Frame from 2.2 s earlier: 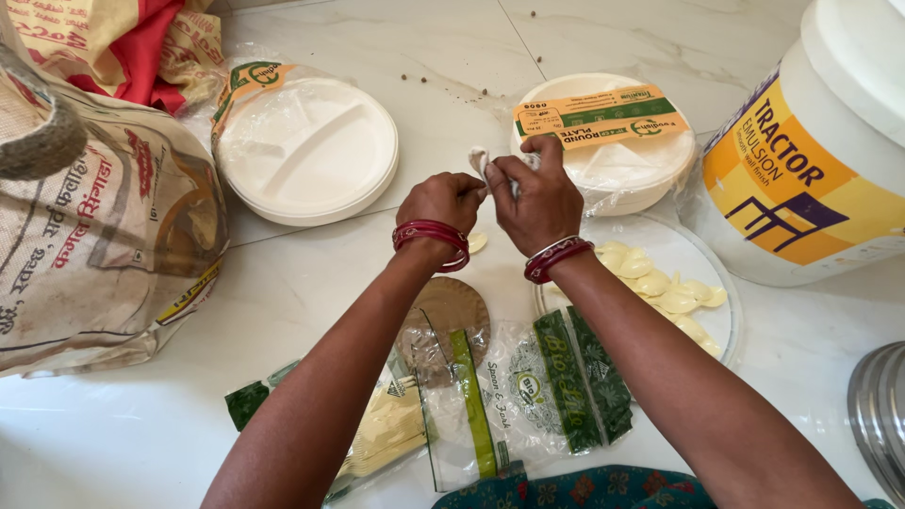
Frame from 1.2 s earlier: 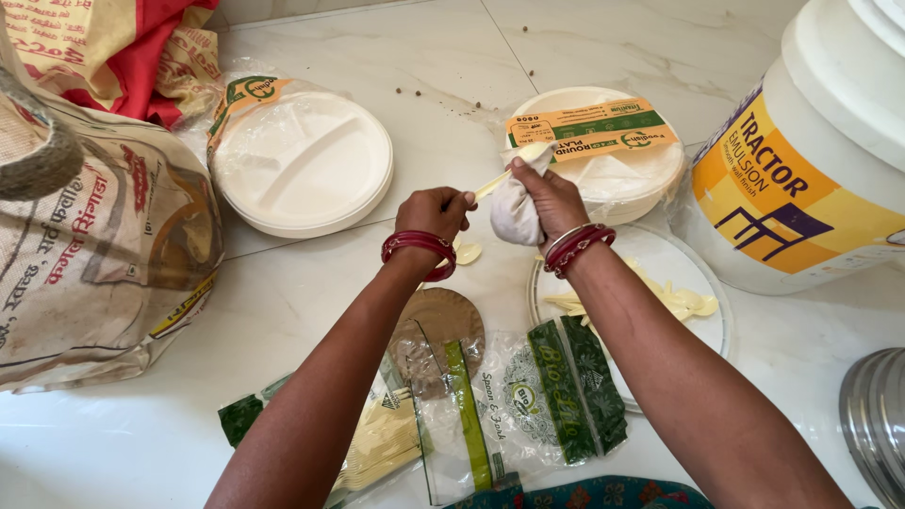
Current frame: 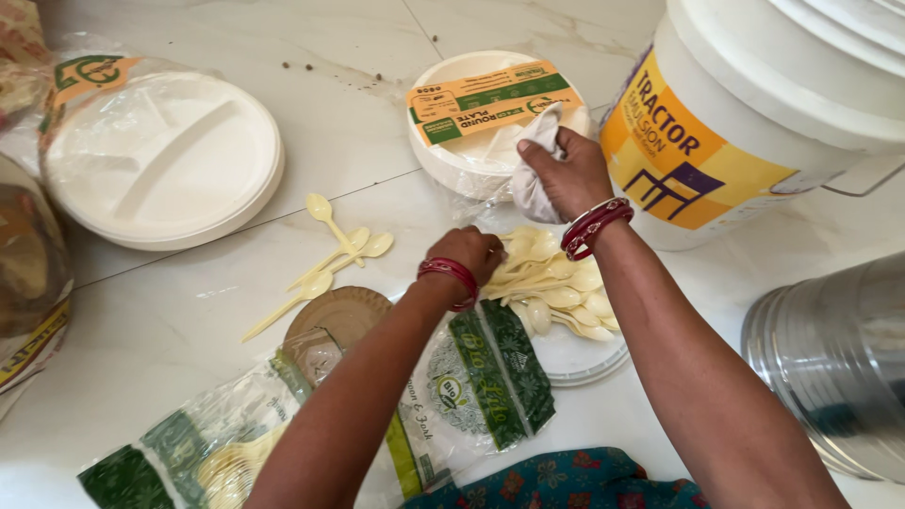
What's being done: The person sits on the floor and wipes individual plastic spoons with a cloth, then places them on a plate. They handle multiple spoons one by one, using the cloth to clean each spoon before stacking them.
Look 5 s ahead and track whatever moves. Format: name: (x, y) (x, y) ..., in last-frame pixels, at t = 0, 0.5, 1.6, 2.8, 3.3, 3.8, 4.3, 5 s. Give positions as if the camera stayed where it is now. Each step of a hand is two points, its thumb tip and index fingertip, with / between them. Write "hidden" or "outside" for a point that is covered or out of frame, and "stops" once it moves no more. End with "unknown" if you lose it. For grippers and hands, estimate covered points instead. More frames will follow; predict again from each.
white cloth: (534, 181) (440, 215) (391, 225) (404, 212) (398, 186) (422, 244) (425, 232) (545, 198)
cream plastic spoon: (291, 303) (305, 294) (350, 232) (351, 213) (360, 217) (365, 198) (408, 188) (484, 263)
left hand: (504, 255)/(497, 252) (306, 281)/(303, 281) (351, 238)/(356, 232) (360, 211)/(358, 214) (382, 214)/(378, 208) (374, 198)/(371, 195) (395, 211)/(394, 226) (488, 267)/(477, 268)
right hand: (523, 144)/(526, 148) (418, 197)/(429, 196) (384, 221)/(392, 204) (417, 211)/(405, 197) (381, 205)/(387, 193) (415, 190)/(408, 203) (419, 183)/(412, 193) (539, 160)/(546, 167)

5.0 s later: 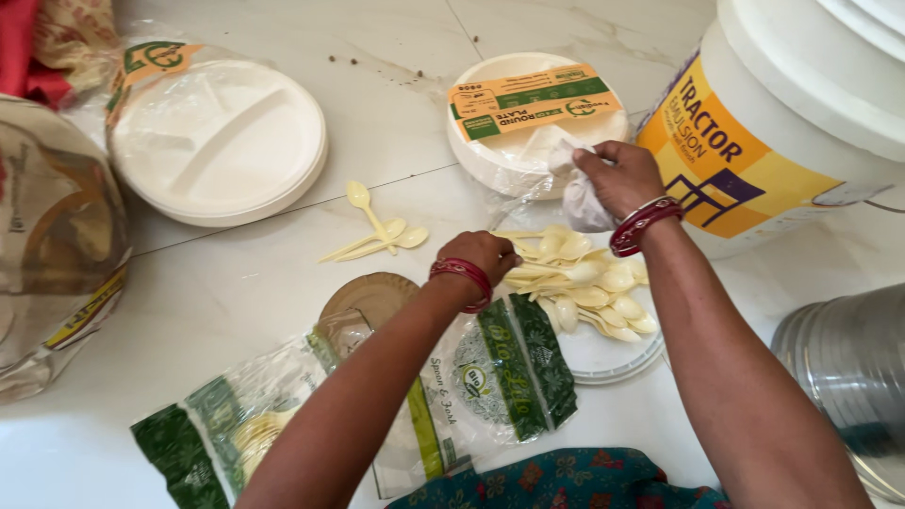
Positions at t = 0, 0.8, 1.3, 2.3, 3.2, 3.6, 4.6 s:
white cloth: (581, 194) (490, 233) (437, 240) (433, 199) (464, 179) (467, 218) (470, 219)
cream plastic spoon: (371, 213) (371, 213) (371, 213) (404, 184) (421, 190) (433, 192) (463, 160)
left hand: (520, 259)/(508, 261) (387, 232)/(386, 233) (383, 221)/(357, 235) (396, 192)/(401, 184) (415, 192)/(408, 196) (424, 194)/(417, 195) (434, 189)/(431, 205)
right hand: (578, 155)/(583, 164) (474, 203)/(481, 210) (420, 215)/(432, 217) (421, 179)/(427, 172) (457, 157)/(463, 158) (462, 154)/(471, 164) (466, 170)/(464, 184)

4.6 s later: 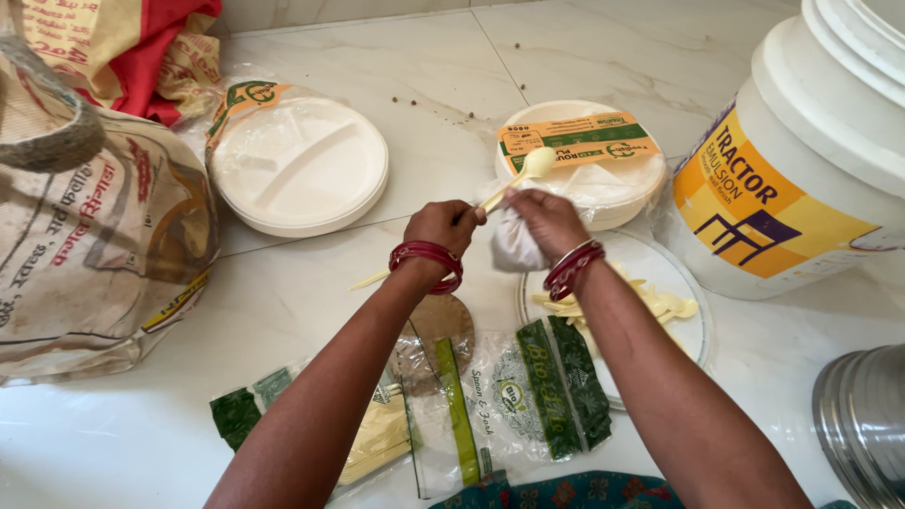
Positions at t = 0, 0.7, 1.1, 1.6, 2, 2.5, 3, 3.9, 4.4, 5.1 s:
white cloth: (513, 238) (610, 209) (579, 228) (516, 254) (493, 271) (489, 267) (490, 254) (482, 199) (523, 242) (557, 245)
cream plastic spoon: (513, 182) (575, 275) hidden hidden hidden hidden hidden hidden hidden hidden
cream plastic spoon: (415, 275) (415, 275) (415, 275) (415, 275) (415, 275) (417, 236) (461, 231) (485, 231) (503, 232) (518, 213)
left hand: (484, 208)/(478, 223) (583, 292)/(568, 298) (498, 266)/(497, 264) (373, 285)/(378, 268) (405, 293)/(404, 280) (414, 262)/(407, 260) (461, 240)/(461, 236) (472, 224)/(472, 229) (496, 229)/(500, 236) (506, 217)/(506, 221)
right hand: (513, 193)/(509, 206) (615, 170)/(612, 184) (572, 190)/(571, 202) (503, 223)/(508, 234) (477, 243)/(484, 253) (480, 236)/(486, 242) (476, 235)/(480, 225) (484, 222)/(486, 212) (533, 190)/(532, 213) (552, 205)/(552, 206)

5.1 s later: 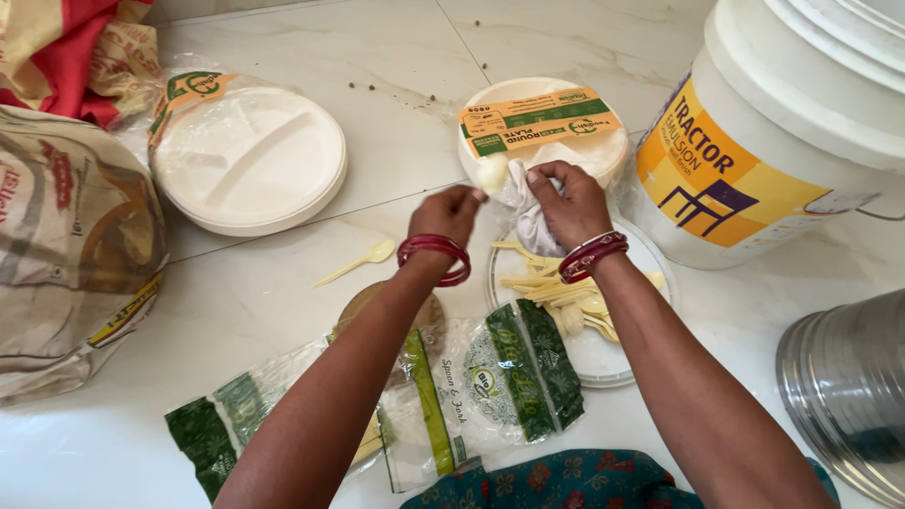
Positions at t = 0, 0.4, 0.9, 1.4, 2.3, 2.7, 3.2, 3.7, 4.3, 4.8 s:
white cloth: (532, 219) (500, 268) (522, 265) (585, 209) (481, 253) (468, 256) (459, 245) (472, 225) (483, 190) (457, 207)
cream plastic spoon: (484, 185) (480, 167) (451, 165) (558, 241) hidden hidden hidden hidden hidden hidden
cream plastic spoon: (358, 262) (358, 262) (358, 262) (358, 262) (358, 262) (372, 253) (423, 218) (437, 213) (432, 199) (442, 195)
left hand: (479, 192)/(480, 198) (479, 173)/(488, 174) (440, 167)/(447, 167) (556, 252)/(551, 252) (365, 260)/(361, 246) (367, 261)/(362, 255) (418, 227)/(417, 222) (431, 221)/(432, 216) (426, 203)/(423, 205) (438, 196)/(439, 195)
right hand: (525, 178)/(526, 179) (477, 222)/(471, 235) (499, 232)/(501, 240) (578, 169)/(577, 181) (460, 221)/(469, 229) (446, 225)/(457, 232) (450, 218)/(454, 212) (460, 202)/(467, 197) (483, 146)/(488, 145) (451, 167)/(458, 176)

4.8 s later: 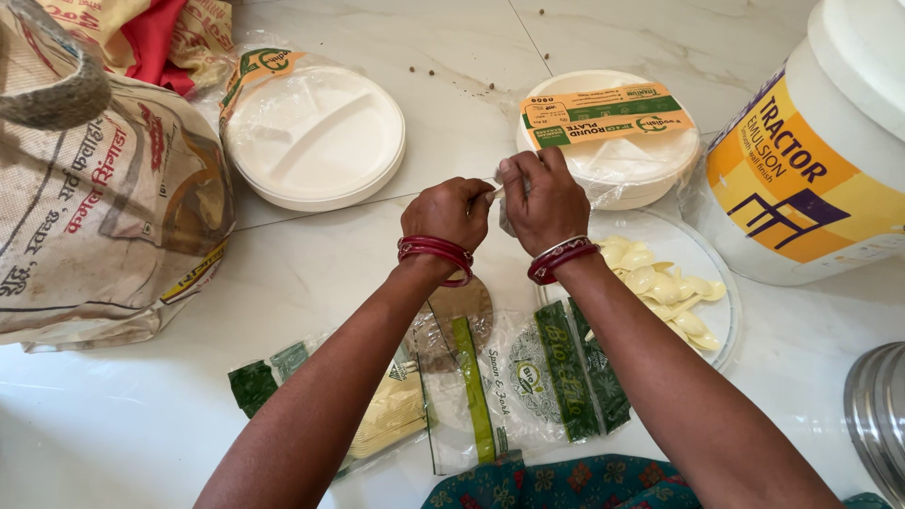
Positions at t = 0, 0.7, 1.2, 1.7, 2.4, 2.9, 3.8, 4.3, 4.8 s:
white cloth: (506, 205) (489, 235) (499, 249) (512, 268) (630, 235) (645, 239) (596, 280) (597, 307) (612, 305)
cream plastic spoon: (493, 192) (478, 161) (478, 173) (457, 183) (559, 241) hidden hidden hidden hidden
left hand: (488, 193)/(489, 192) (472, 171)/(478, 172) (477, 182)/(486, 187) (456, 179)/(463, 182) (553, 248)/(546, 248) (614, 274)/(612, 274) (508, 277)/(510, 270) (474, 314)/(485, 296) (489, 319)/(495, 291)
right hand: (505, 164)/(509, 173) (485, 170)/(468, 184) (484, 194)/(468, 210) (490, 231)/(495, 250) (617, 184)/(621, 208) (633, 192)/(636, 216) (571, 241)/(579, 251) (570, 278)/(582, 281) (588, 278)/(599, 276)

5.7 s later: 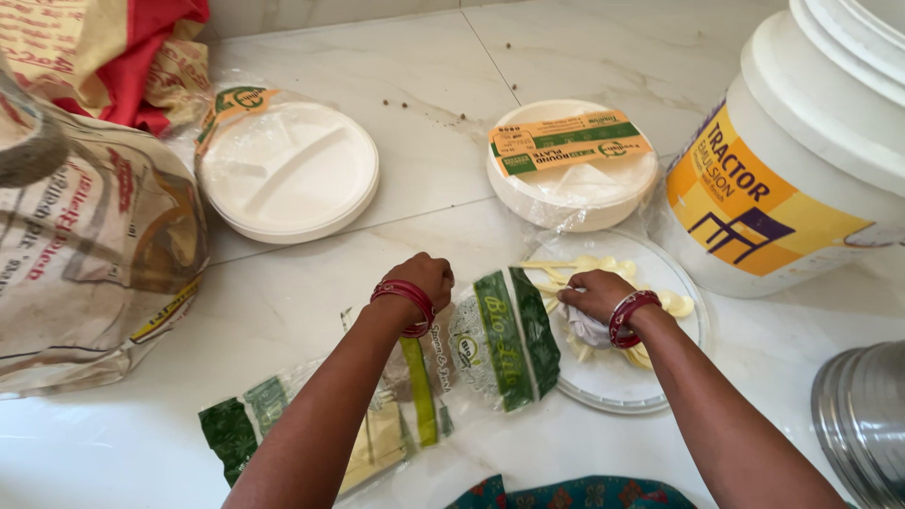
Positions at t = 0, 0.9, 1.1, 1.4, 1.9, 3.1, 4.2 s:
white cloth: (587, 322) (555, 260) (555, 269) (546, 265) (548, 263) (505, 285) (433, 336)
empty clear and green cutlery packet: (461, 351) (453, 286) (446, 290) (435, 283) (388, 264) (272, 311) (271, 328)
left hand: (445, 282)/(445, 283) (465, 225)/(452, 228) (472, 225)/(455, 226) (460, 213)/(442, 220) (401, 211)/(396, 209) (308, 274)/(330, 233) (376, 382)/(375, 335)
right hand: (561, 296)/(571, 294) (535, 229)/(532, 198) (520, 242)/(516, 197) (510, 234)/(519, 239) (518, 228)/(537, 195) (475, 259)/(485, 251) (432, 332)/(430, 296)

